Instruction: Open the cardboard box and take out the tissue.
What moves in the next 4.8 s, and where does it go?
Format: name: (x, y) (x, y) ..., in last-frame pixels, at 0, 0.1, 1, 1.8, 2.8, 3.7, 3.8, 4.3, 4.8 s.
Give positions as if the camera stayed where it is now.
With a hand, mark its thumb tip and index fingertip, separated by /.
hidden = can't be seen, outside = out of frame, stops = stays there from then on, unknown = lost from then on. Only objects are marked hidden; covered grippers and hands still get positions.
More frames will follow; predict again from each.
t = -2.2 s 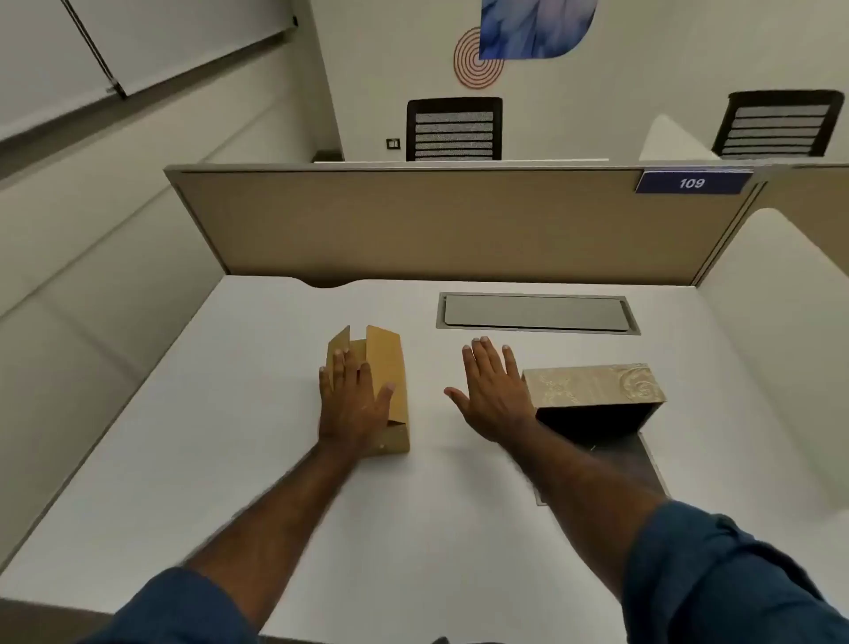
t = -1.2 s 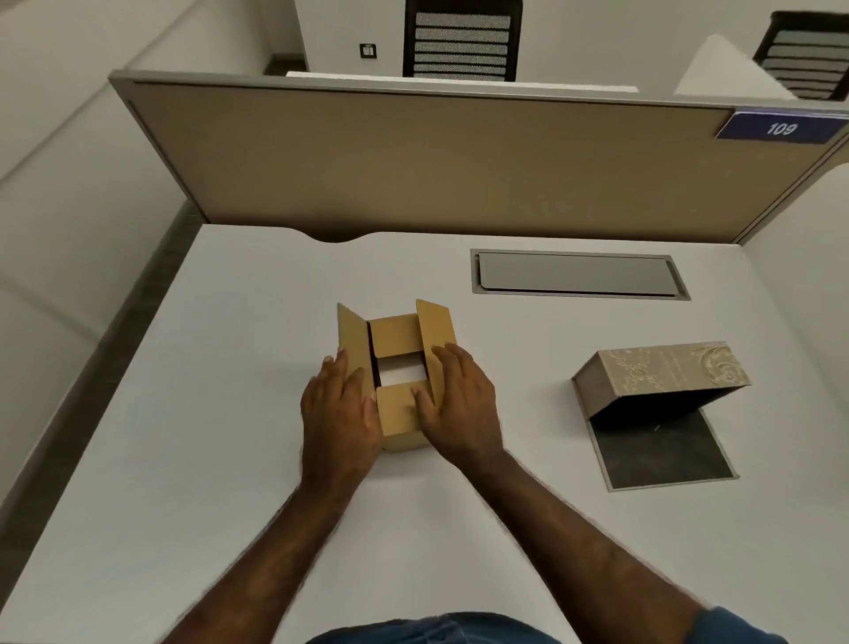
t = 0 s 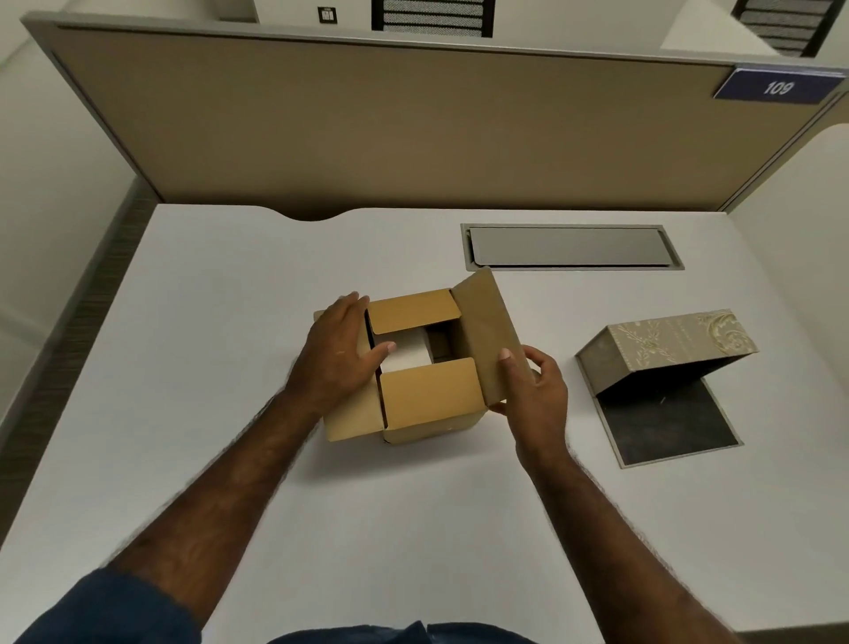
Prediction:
brown cardboard box: (419, 363) (421, 363) (421, 364) (426, 376) (429, 379) (432, 384) (428, 385) (432, 386) (423, 386)
stack of white tissues: (406, 352) (406, 352) (406, 352) (406, 352) (409, 377) (410, 380) (406, 382) (409, 371) (431, 343)
left hand: (390, 342)/(361, 298) (391, 339)/(367, 296) (355, 296)/(360, 282) (364, 308)/(358, 300) (368, 330)/(366, 310) (355, 326)/(360, 312) (355, 324)/(361, 311) (358, 323)/(363, 309) (365, 299)/(379, 301)
right hand: (510, 350)/(521, 348) (511, 355)/(527, 353) (418, 410)/(423, 370) (444, 436)/(446, 414) (391, 374)/(424, 369) (387, 374)/(422, 363) (388, 368)/(417, 365) (397, 351)/(409, 351) (436, 317)/(423, 312)

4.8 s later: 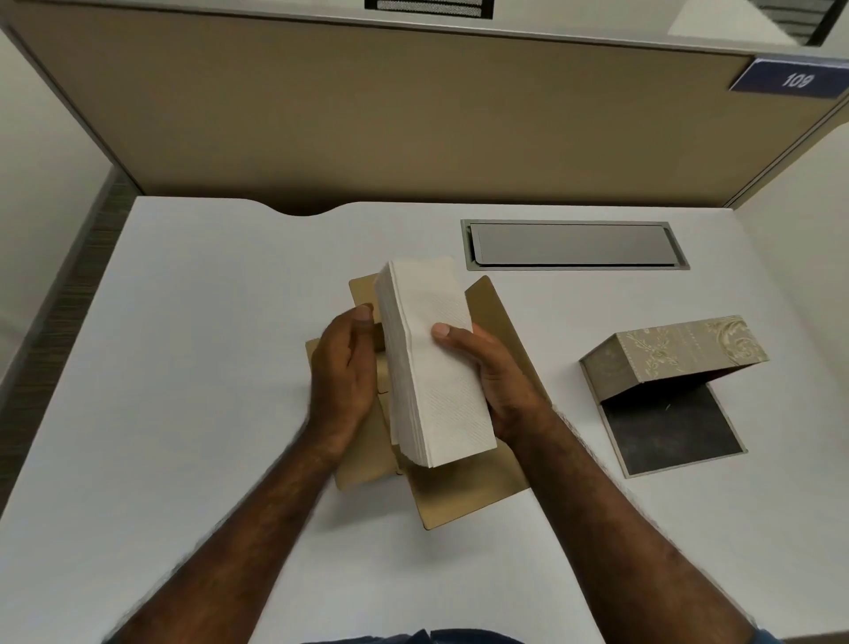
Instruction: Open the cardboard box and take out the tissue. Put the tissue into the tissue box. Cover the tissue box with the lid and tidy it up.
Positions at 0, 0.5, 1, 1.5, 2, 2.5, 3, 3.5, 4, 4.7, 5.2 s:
stack of white tissues: (436, 363) (531, 390) (712, 461) (824, 452) (795, 429) (784, 422) (784, 422) (777, 424) (786, 423) (835, 431) (835, 431)
beige patterned tissue box with hinged lid: (671, 376) (671, 376) (671, 376) (671, 376) (671, 376) (671, 376) (671, 376) (671, 376) (671, 376) (680, 360) (695, 372)
left hand: (365, 313)/(379, 312) (526, 428)/(482, 380) (637, 492)/(588, 425) (681, 456)/(640, 434) (690, 430)/(657, 434) (664, 424)/(655, 424) (639, 422)/(656, 425) (639, 421)/(659, 425) (644, 415)/(660, 435) (645, 365)/(638, 368) (655, 393)/(650, 395)
right hand: (441, 334)/(425, 323) (519, 351)/(502, 336) (673, 370)/(642, 350) (802, 412)/(759, 383) (765, 401)/(746, 407) (754, 397)/(746, 407) (764, 396)/(741, 411) (761, 409)/(732, 401) (764, 407)/(735, 402) (781, 342)/(764, 342) (787, 373)/(783, 363)

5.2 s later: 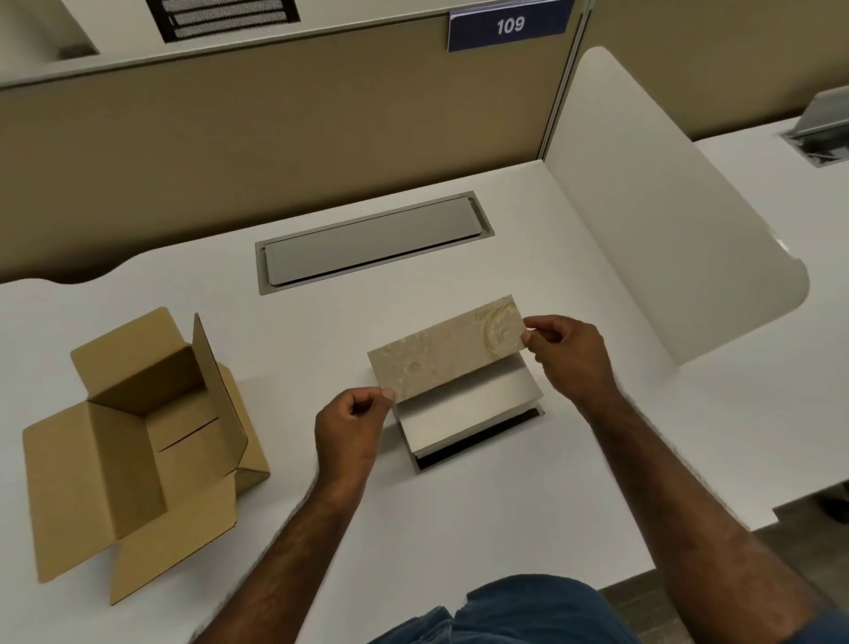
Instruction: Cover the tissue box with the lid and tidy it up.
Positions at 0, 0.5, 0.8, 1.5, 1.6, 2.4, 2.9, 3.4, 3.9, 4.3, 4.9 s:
beige patterned tissue box with hinged lid: (448, 353) (457, 369) (455, 363) (448, 350) (446, 347) (441, 344) (441, 344) (441, 344) (440, 344) (444, 346) (455, 367)
left hand: (387, 390)/(385, 393) (398, 419)/(394, 424) (392, 407)/(390, 411) (383, 387)/(381, 388) (380, 382)/(379, 381) (435, 453)/(394, 393) (436, 451)/(401, 386) (378, 382)/(369, 379) (379, 365)/(369, 363) (382, 372)/(374, 370) (402, 421)/(393, 419)
right hand: (526, 333)/(521, 324) (522, 374)/(533, 347) (494, 429)/(535, 333) (445, 460)/(468, 457) (434, 475)/(450, 469) (455, 434)/(467, 408) (492, 425)/(484, 356) (503, 339)/(529, 293) (497, 385)/(512, 300) (498, 352)/(518, 301) (508, 429)/(531, 333)

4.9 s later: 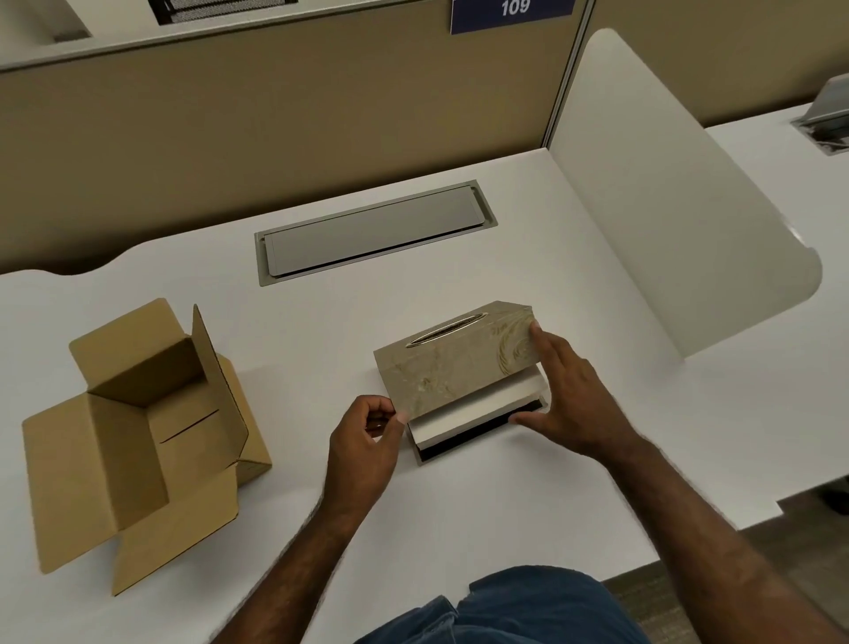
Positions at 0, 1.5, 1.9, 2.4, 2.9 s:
beige patterned tissue box with hinged lid: (458, 359) (465, 374) (467, 378) (470, 389) (471, 390)
left hand: (404, 413)/(395, 411) (430, 441)/(408, 442) (432, 451)/(414, 445) (429, 464)/(420, 452) (426, 461)/(418, 450)
right hand: (512, 421)/(535, 324) (507, 414)/(558, 339) (510, 415)/(545, 350) (517, 426)/(542, 374) (520, 423)/(540, 379)

